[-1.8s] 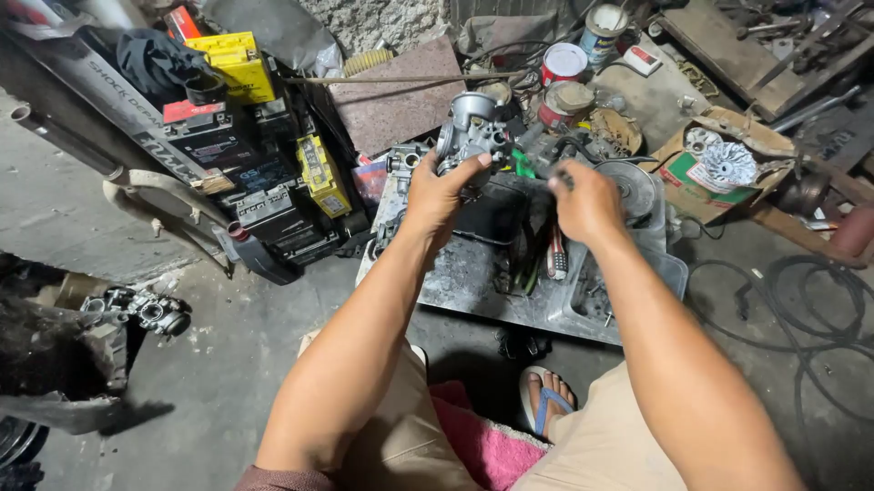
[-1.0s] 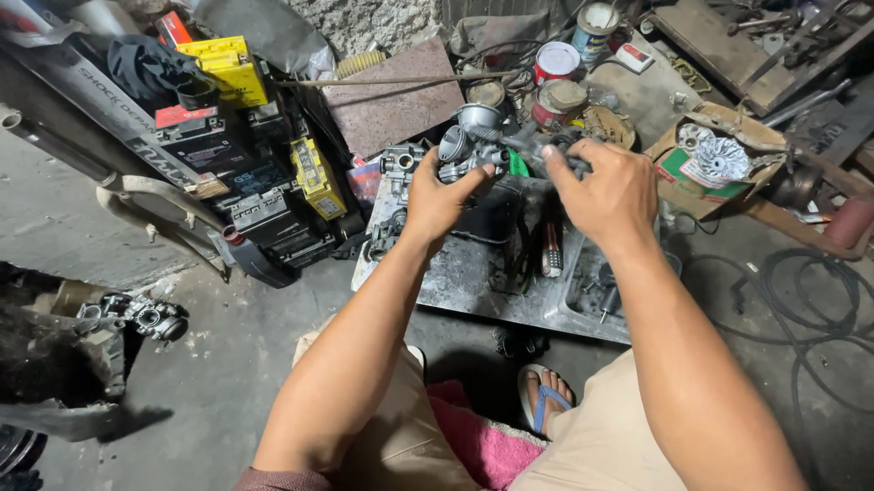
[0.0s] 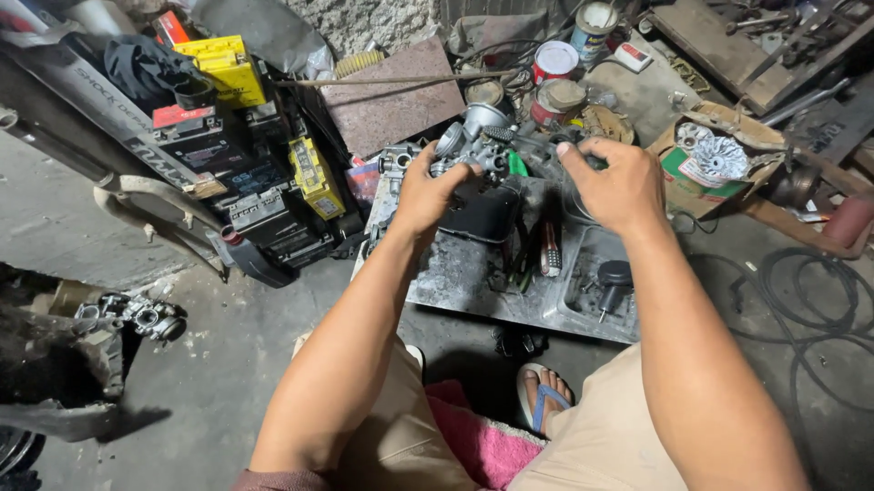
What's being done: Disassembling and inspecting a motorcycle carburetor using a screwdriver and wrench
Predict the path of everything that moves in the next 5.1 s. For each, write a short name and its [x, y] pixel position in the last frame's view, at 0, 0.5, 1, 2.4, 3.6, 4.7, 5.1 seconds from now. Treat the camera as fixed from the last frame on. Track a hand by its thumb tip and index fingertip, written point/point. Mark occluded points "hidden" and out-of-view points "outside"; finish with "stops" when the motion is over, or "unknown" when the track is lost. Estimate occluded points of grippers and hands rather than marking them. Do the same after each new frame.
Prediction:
silver metal carburetor: [472, 145] [477, 154] [481, 158] [481, 137] [460, 132] [451, 133] [451, 130]
small cleaning brush: [552, 146] [561, 147] [555, 154] [537, 168] [512, 161] [571, 133] [522, 201]
left hand: [462, 170]/[448, 149] [459, 180]/[453, 152] [477, 186]/[466, 151] [474, 189]/[466, 143] [471, 180]/[446, 135] [469, 167]/[435, 138] [467, 169]/[437, 133]
right hand: [568, 151]/[574, 162] [579, 151]/[590, 160] [571, 153]/[578, 165] [540, 185]/[559, 175] [521, 180]/[521, 167] [584, 136]/[595, 155] [527, 215]/[534, 208]

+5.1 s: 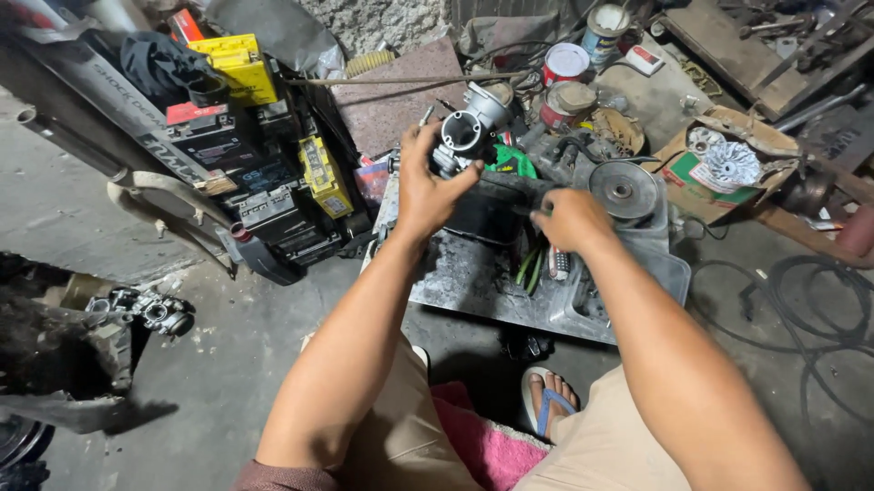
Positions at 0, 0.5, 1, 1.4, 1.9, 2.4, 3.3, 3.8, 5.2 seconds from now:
silver metal carburetor: [464, 131] [465, 132] [477, 140] [494, 152] [496, 148] [495, 145] [496, 136] [491, 133] [517, 137]
small cleaning brush: [533, 203] [548, 174] [558, 158] [551, 158] [551, 169] [555, 159] [549, 172] [531, 162] [560, 173]
left hand: [479, 170]/[450, 133] [477, 168]/[451, 130] [486, 176]/[466, 135] [499, 200]/[490, 149] [495, 200]/[493, 143] [496, 196]/[492, 137] [499, 183]/[491, 133] [495, 176]/[485, 132] [509, 181]/[515, 138]
right hand: [537, 217]/[544, 211] [557, 192]/[562, 189] [570, 165]/[576, 155] [558, 168]/[562, 153] [551, 176]/[577, 181] [557, 168]/[586, 171] [540, 186]/[560, 178] [531, 186]/[533, 171] [556, 182]/[566, 179]

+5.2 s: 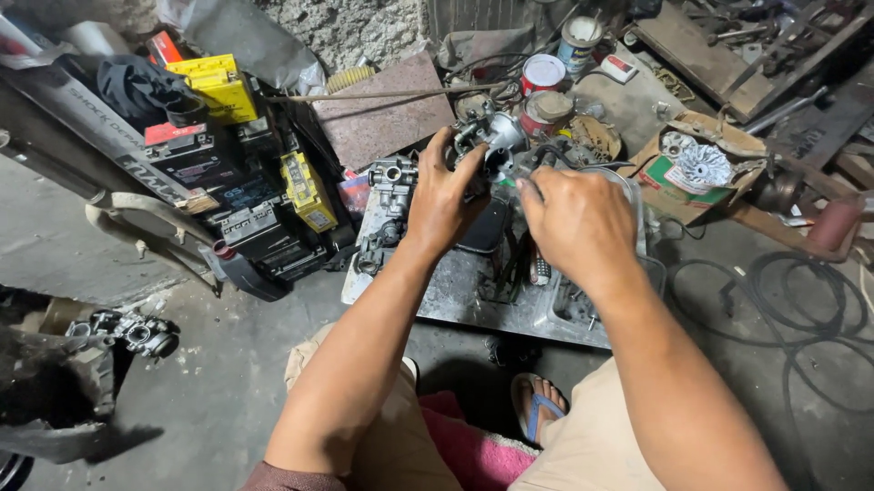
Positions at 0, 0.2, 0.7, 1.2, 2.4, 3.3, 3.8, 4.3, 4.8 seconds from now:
silver metal carburetor: [488, 147] [485, 146] [472, 140] [471, 139] [465, 137] [450, 145] [446, 153] [407, 143] [427, 153]
small cleaning brush: [529, 181] [516, 183] [510, 176] [516, 173] [520, 179] [511, 223] [521, 196] [540, 154] [505, 163]
left hand: [483, 190]/[485, 149] [481, 188]/[478, 145] [472, 181]/[468, 140] [470, 180]/[468, 140] [469, 179]/[455, 134] [460, 184]/[431, 154] [443, 162]/[406, 138] [366, 132]/[398, 145] [383, 137]/[421, 155]
right hand: [524, 190]/[535, 186] [514, 198]/[516, 186] [509, 189]/[521, 191] [512, 184]/[532, 188] [535, 188]/[547, 204] [521, 234]/[528, 225] [530, 206]/[532, 200] [551, 164]/[560, 165] [516, 169]/[524, 167]

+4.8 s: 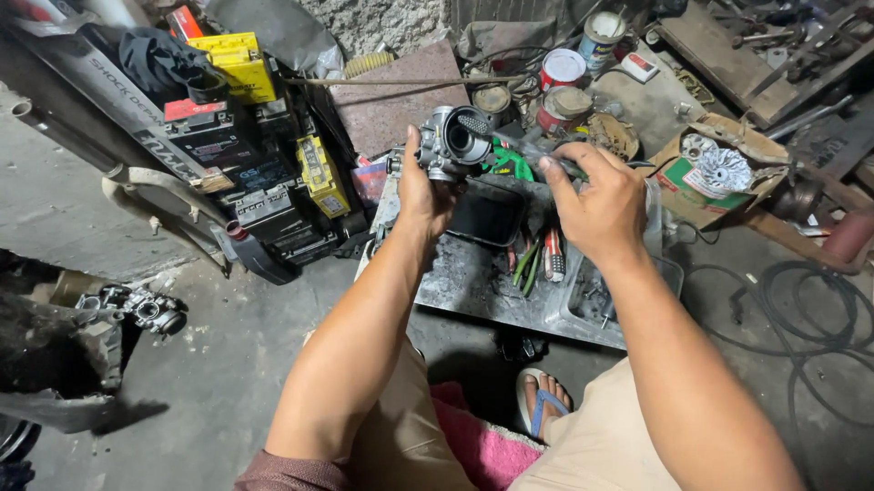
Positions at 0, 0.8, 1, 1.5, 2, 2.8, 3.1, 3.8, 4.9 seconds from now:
silver metal carburetor: [452, 142] [454, 144] [460, 147] [468, 150] [469, 150] [463, 146] [450, 151] [464, 156] [478, 179]
small cleaning brush: [535, 154] [541, 168] [540, 166] [546, 166] [544, 170] [545, 176] [571, 165] [531, 205] [554, 154]
left hand: [410, 123]/[445, 144] [416, 116]/[425, 135] [420, 124]/[421, 141] [433, 133]/[426, 144] [436, 128]/[419, 145] [432, 122]/[429, 138] [408, 126]/[426, 151] [451, 142]/[426, 151] [435, 128]/[447, 137]
right hand: [547, 161]/[555, 160] [539, 182]/[557, 171] [541, 174]/[563, 167] [553, 168]/[572, 183] [549, 176]/[564, 181] [550, 177]/[552, 194] [585, 176]/[581, 191] [541, 221]/[550, 221] [563, 153]/[573, 168]

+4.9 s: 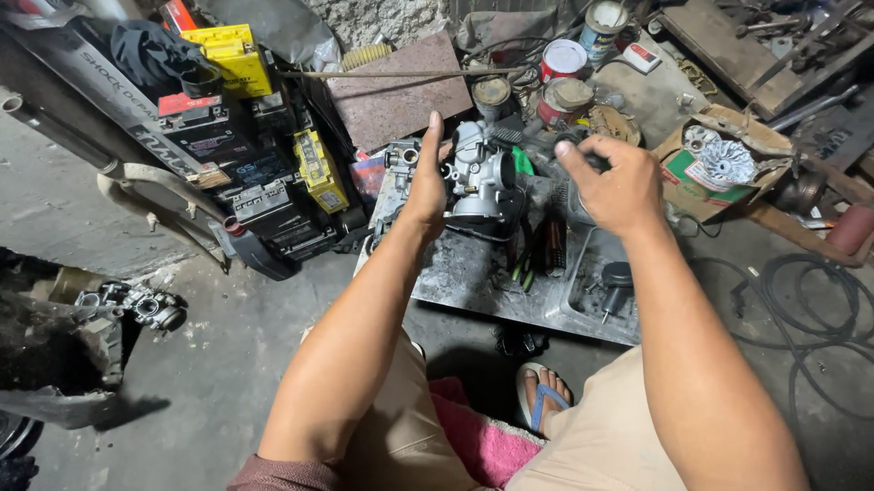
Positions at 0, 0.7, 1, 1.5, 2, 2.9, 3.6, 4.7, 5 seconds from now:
silver metal carburetor: [477, 173] [475, 168] [474, 167] [473, 167] [471, 165] [473, 169] [459, 166] [468, 177] [463, 171]
left hand: [433, 120]/[445, 130] [431, 121]/[443, 126] [429, 120]/[440, 127] [428, 113]/[442, 125] [425, 113]/[439, 125] [423, 114]/[434, 126] [393, 111]/[443, 131] [422, 124]/[484, 152] [410, 124]/[472, 145]
right hand: [563, 146]/[573, 161] [555, 141]/[577, 151] [554, 143]/[575, 152] [555, 143]/[575, 151] [552, 146]/[573, 152] [552, 145]/[576, 154] [555, 150]/[572, 162] [547, 156]/[579, 157] [554, 145]/[587, 151]

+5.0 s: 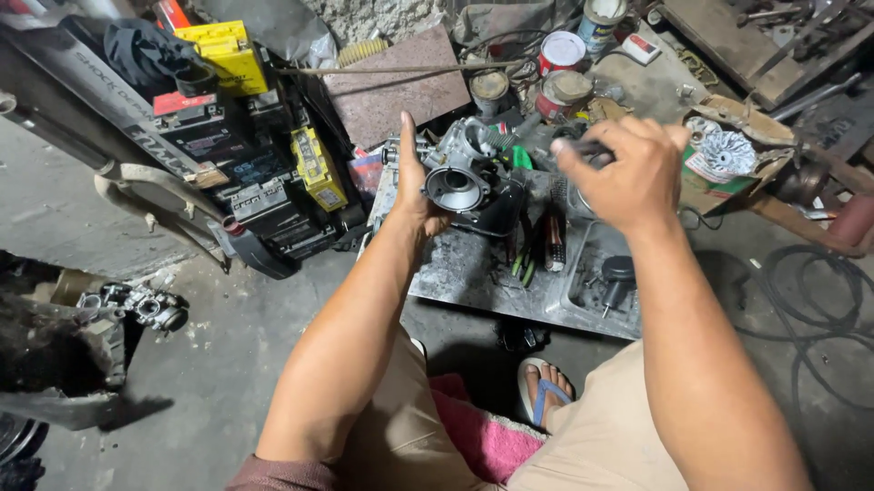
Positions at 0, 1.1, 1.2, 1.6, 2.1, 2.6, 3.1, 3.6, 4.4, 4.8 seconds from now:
silver metal carburetor: [460, 166] [462, 164] [459, 162] [461, 159] [466, 148] [478, 151] [494, 153] stops
small cleaning brush: [552, 146] [552, 146] [557, 138] [561, 138] [555, 155] [560, 156] [556, 166] [567, 154] [558, 158] [560, 157]
left hand: [406, 120]/[469, 140] [400, 110]/[468, 129] [404, 116]/[466, 131] [410, 97]/[440, 126] [460, 123]/[454, 108] [495, 163]/[466, 112] [514, 190]/[492, 121] [506, 190]/[501, 124] [500, 189]/[497, 124] [499, 209]/[494, 130]
right hand: [551, 139]/[585, 144] [552, 145]/[587, 150] [558, 130]/[592, 143] [565, 134]/[596, 145] [554, 152]/[584, 160] [562, 155]/[594, 170] [547, 160]/[577, 173] [569, 151]/[593, 163] [565, 155]/[579, 177] [571, 151]/[581, 184]

